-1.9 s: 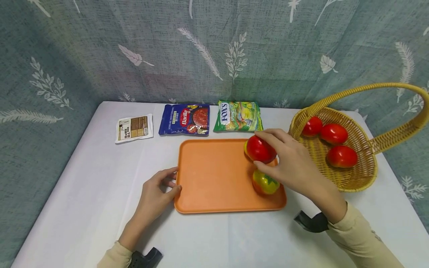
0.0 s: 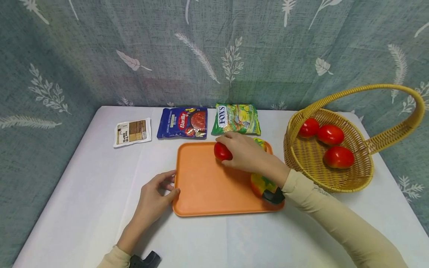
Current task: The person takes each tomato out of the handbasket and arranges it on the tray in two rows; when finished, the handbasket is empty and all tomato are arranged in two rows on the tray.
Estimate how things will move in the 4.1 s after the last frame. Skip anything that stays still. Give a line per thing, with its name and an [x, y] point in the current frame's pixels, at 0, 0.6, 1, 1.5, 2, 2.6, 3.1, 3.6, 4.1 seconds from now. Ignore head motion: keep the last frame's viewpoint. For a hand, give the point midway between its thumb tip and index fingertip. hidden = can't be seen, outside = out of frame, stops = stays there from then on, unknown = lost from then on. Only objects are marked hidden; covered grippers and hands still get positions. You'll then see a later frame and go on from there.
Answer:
right hand: [213, 152] [212, 154] [209, 155] [212, 156] [221, 158] [246, 167] [272, 169] [302, 166] [321, 157]

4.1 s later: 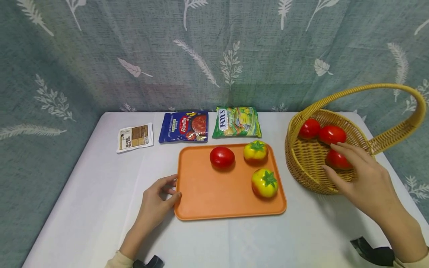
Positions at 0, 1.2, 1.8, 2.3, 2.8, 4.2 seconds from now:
right hand: [322, 158] [331, 156] stops

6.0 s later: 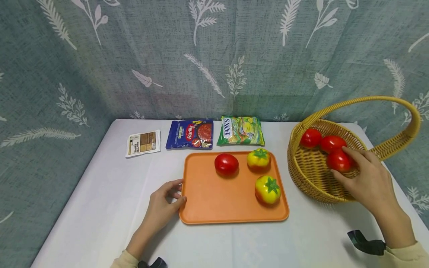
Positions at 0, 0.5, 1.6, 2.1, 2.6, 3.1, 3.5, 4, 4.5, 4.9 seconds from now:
red tomato: [340, 160] [337, 161] [301, 161] [281, 165] [273, 167] [261, 169] [253, 174] [241, 181] [230, 189] [227, 193]
right hand: [332, 161] [329, 161] [292, 164] [272, 168] [263, 170] [251, 173] [243, 176] [232, 183] [222, 191] [219, 195]

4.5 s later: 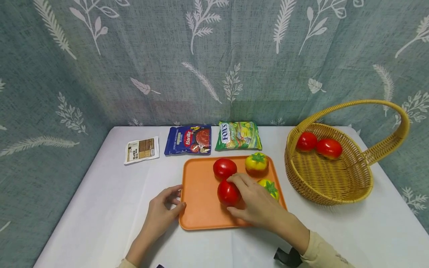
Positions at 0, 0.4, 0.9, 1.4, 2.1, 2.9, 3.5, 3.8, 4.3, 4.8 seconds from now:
red tomato: [229, 193] [227, 196] [227, 198] stops
right hand: [221, 195] [218, 199] [217, 199] [218, 203] [230, 204] [260, 193] [285, 184] [298, 179] [313, 169] [317, 167]

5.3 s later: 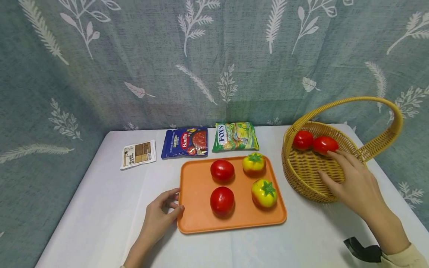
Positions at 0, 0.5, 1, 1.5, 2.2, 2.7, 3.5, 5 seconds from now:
right hand: [317, 163] [318, 156] [316, 148] [315, 147] [318, 137] [312, 142] stops

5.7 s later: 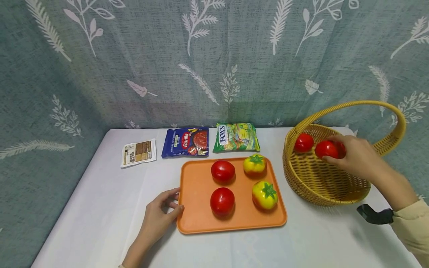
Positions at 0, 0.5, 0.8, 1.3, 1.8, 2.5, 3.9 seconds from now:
red tomato: [329, 151] [328, 157] [329, 158] [326, 161] [318, 165] [297, 171] [253, 183]
right hand: [319, 149] [318, 156] [319, 157] [317, 161] [308, 166] [285, 173] [241, 184]

